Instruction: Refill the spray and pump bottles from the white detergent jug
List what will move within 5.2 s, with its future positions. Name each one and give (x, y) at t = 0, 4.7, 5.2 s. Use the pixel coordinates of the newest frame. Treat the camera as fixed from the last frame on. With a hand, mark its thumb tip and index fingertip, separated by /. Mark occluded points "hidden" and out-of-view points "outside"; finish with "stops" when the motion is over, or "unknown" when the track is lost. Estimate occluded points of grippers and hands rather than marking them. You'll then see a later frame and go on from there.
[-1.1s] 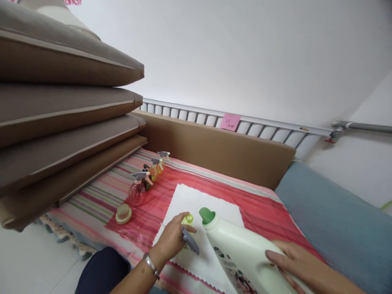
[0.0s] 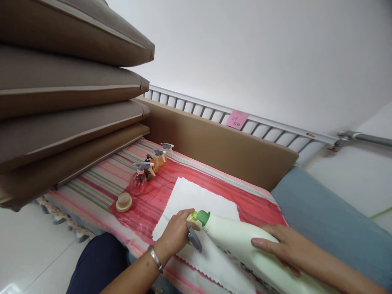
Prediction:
white detergent jug: (254, 252) (256, 278) (260, 271)
right hand: (252, 237)/(264, 251) outside (278, 262)/(285, 293)

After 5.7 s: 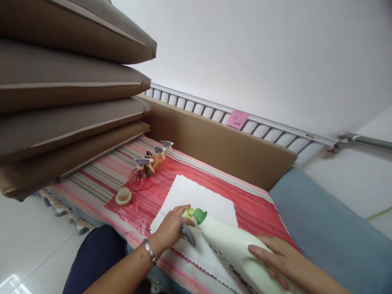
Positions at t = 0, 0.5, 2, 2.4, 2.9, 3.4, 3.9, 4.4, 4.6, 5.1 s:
white detergent jug: (246, 255) (254, 253) (261, 248) (261, 249) (263, 249) (265, 249) stops
right hand: (247, 244)/(255, 260) (246, 237)/(262, 252) (245, 230)/(256, 240) stops

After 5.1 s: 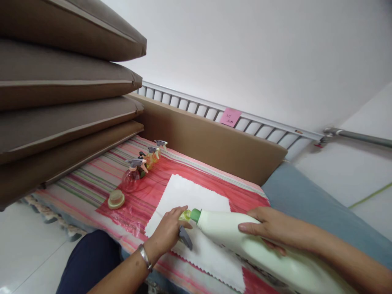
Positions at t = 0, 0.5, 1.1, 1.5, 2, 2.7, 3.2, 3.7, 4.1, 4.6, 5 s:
white detergent jug: (258, 247) (249, 250) (245, 233) (242, 230) stops
yellow-green spray bottle: (184, 220) (183, 219) (174, 219) (176, 216) (176, 216) (178, 221) (179, 222) (178, 223) (180, 221) (178, 222) (176, 226)
grey spray head with green trigger: (185, 238) (184, 235) (172, 221) (173, 223) (178, 230) (234, 218) (201, 204) (186, 204) (185, 202) (188, 207) (182, 205)
left hand: (178, 229)/(192, 228) (179, 229)/(191, 226) (168, 222)/(181, 214) (172, 221)/(182, 214) (172, 228)/(185, 218) (174, 229)/(187, 222) (173, 228)/(189, 223) (175, 228)/(190, 224) (175, 228)/(189, 224) (174, 227)/(189, 221) (172, 224)/(185, 221)
right hand: (238, 225)/(251, 234) (242, 233)/(256, 246) (262, 241)/(259, 254) (259, 249)/(256, 251) (179, 242)/(178, 227) (236, 223)/(232, 219) (204, 207)/(202, 207) (190, 208)/(189, 208) (188, 208)/(186, 206) (190, 200)/(190, 200) (184, 240)/(187, 225)

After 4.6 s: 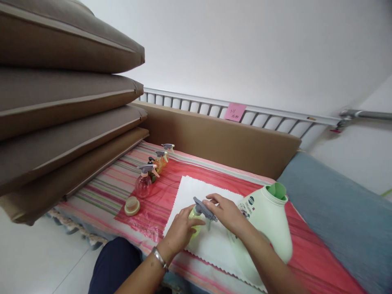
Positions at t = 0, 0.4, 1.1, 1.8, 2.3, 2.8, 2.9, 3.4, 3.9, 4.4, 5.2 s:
yellow-green spray bottle: (195, 225) (194, 229) (193, 222) (198, 230) (202, 237) (207, 238) (210, 240) (210, 240) (208, 238) (210, 241) (209, 241)
grey spray head with green trigger: (204, 209) (197, 207) (200, 210) (192, 204) (184, 199) (185, 198) (191, 196) (198, 196) (195, 194) (203, 197) (203, 198)
left hand: (192, 230)/(206, 223) (189, 227)/(202, 223) (196, 212)/(193, 202) unknown
right hand: (206, 201)/(205, 201) (204, 242)/(205, 226) (183, 224)/(190, 208) (193, 247)/(200, 211) (196, 259)/(201, 216) (201, 260)/(206, 212) (201, 261)/(207, 211) (201, 258)/(206, 212) (200, 255)/(208, 211) (199, 260)/(206, 212) (197, 261)/(205, 213)

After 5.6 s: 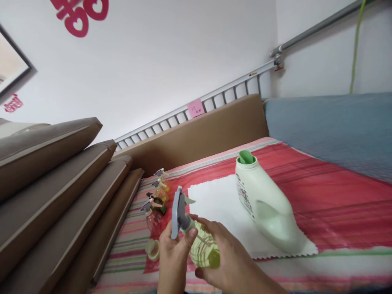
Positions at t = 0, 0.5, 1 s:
yellow-green spray bottle: (203, 247) (207, 257) (221, 269)
grey spray head with green trigger: (179, 211) (184, 217) (205, 210)
left hand: (194, 226)/(192, 217) (194, 240)/(194, 220) (202, 271)/(221, 242)
right hand: (205, 268)/(193, 217) (210, 282)/(192, 224) outside/(205, 241)

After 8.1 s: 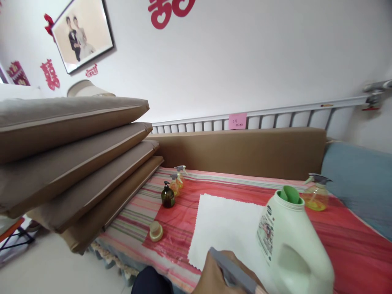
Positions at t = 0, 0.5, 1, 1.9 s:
grey spray head with pink trigger: (234, 273) (233, 249) (167, 203) (215, 231)
left hand: outside/(245, 279) (252, 278)/(239, 252) (181, 206)/(177, 204) (226, 234)/(225, 228)

